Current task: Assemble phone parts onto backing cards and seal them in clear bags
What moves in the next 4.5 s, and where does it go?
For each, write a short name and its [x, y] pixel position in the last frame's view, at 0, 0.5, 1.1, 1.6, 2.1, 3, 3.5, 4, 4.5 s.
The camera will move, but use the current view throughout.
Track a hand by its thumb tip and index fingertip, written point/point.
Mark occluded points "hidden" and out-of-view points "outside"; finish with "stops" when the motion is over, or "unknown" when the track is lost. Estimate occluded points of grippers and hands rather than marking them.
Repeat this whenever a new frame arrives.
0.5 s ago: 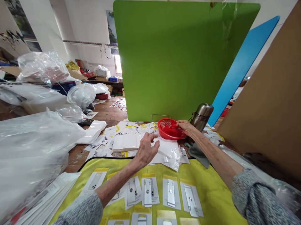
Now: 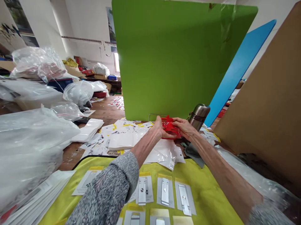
bunch of red plastic tabs: [168, 127] [151, 162] outside outside outside outside outside outside outside
red T-shaped tab: hidden hidden hidden hidden hidden [137, 203] [159, 189] [161, 192] [161, 192]
left hand: [161, 118]/[171, 123] [155, 153]/[154, 150] [144, 221]/[147, 217] outside [138, 212]/outside outside outside outside outside
right hand: [170, 124]/[169, 122] [161, 167]/[147, 157] outside/[150, 216] outside [180, 194]/[182, 190] [138, 207]/[139, 205] [156, 187]/[160, 191] outside outside

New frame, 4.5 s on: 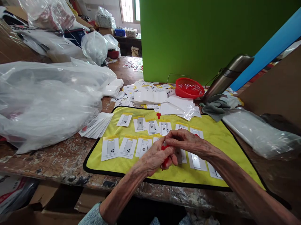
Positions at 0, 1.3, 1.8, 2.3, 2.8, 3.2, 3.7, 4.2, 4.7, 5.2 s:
bunch of red plastic tabs: [165, 161] [155, 147] [149, 141] [147, 141] [140, 144] [136, 146] [135, 144] [126, 144] [110, 146] [104, 143]
red T-shaped tab: hidden hidden hidden hidden hidden [142, 130] [143, 125] [139, 124] stops
red T-shaped tab: hidden hidden hidden hidden hidden hidden hidden [130, 132] [137, 139] [139, 153]
left hand: [181, 146]/[177, 144] [155, 137]/[158, 135] [152, 135]/[148, 128] [150, 133]/[146, 130] [145, 132]/[141, 129] [142, 130]/[138, 131] [139, 129]/[136, 132] [133, 130]/[128, 131] [116, 134]/[113, 132] [99, 129]/[102, 128]
right hand: [165, 141]/[168, 146] [169, 125]/[169, 130] [154, 138]/[158, 142] [151, 134]/[151, 134] [149, 130]/[150, 132] [155, 125]/[154, 127] [143, 124]/[145, 128] [137, 125]/[136, 130] [139, 133]/[142, 137] [136, 140]/[136, 146]

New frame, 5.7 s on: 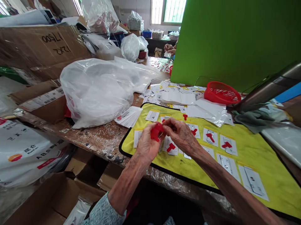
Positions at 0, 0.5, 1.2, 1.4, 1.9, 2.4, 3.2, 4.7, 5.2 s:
bunch of red plastic tabs: [156, 132] [173, 146] [177, 142] [184, 146] [193, 150] [196, 153] [184, 150] hidden [200, 161]
red T-shaped tab: hidden [175, 131] [189, 149] [189, 149] [189, 149] [189, 149] [189, 149] hidden hidden
red T-shaped tab: hidden hidden hidden [199, 139] hidden hidden hidden hidden [220, 158]
red T-shaped tab: hidden hidden hidden hidden [208, 146] [233, 155] hidden hidden [242, 170]
red T-shaped tab: hidden hidden hidden hidden hidden hidden hidden [207, 157] [252, 179]
left hand: [155, 125]/[157, 123] [181, 131]/[174, 131] [197, 138]/[184, 140] [197, 139]/[187, 142] [208, 144]/[194, 144] [211, 145]/[200, 147] [196, 143]/[189, 141] [213, 154]/[202, 151] [209, 147]/[208, 149]
right hand: [163, 128]/[160, 130] [179, 129]/[181, 131] [192, 138]/[192, 144] [203, 138]/[206, 147] [215, 150]/[213, 156] [232, 152]/[238, 164] [196, 144]/[196, 145] [213, 155]/[212, 162] [264, 181]/[260, 183]

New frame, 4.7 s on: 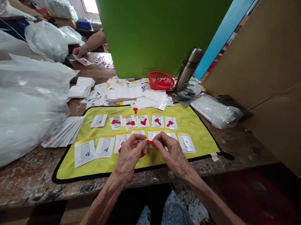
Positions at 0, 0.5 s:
red T-shaped tab: [150, 143] [188, 143]
right hand: [155, 139]/[155, 145] [193, 142]/[192, 144]

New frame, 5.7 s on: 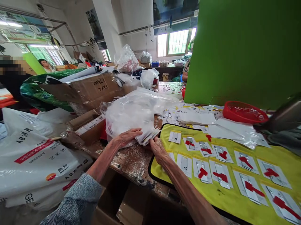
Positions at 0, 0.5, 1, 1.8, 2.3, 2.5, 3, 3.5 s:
stack of white sealed packets: [148, 135] [148, 134] [150, 134] outside outside outside outside outside
left hand: [145, 134]/[145, 130] [148, 133]/[149, 133] [145, 132]/[149, 136] outside/[160, 219] outside outside outside outside

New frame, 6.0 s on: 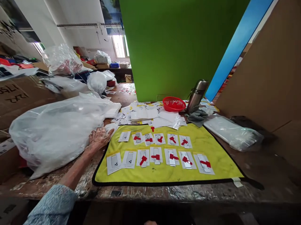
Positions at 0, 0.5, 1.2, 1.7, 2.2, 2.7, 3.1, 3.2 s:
small clear plastic bag: hidden hidden [170, 119] [171, 120] [172, 117] [166, 135] [160, 138] [164, 136]
left hand: [111, 131]/[105, 132] [124, 158]/[125, 154] [151, 123]/[153, 126] [166, 118]/[165, 118] [167, 120]/[166, 117] [167, 134]/[165, 145] [161, 144]/[161, 153] [162, 147]/[164, 154]

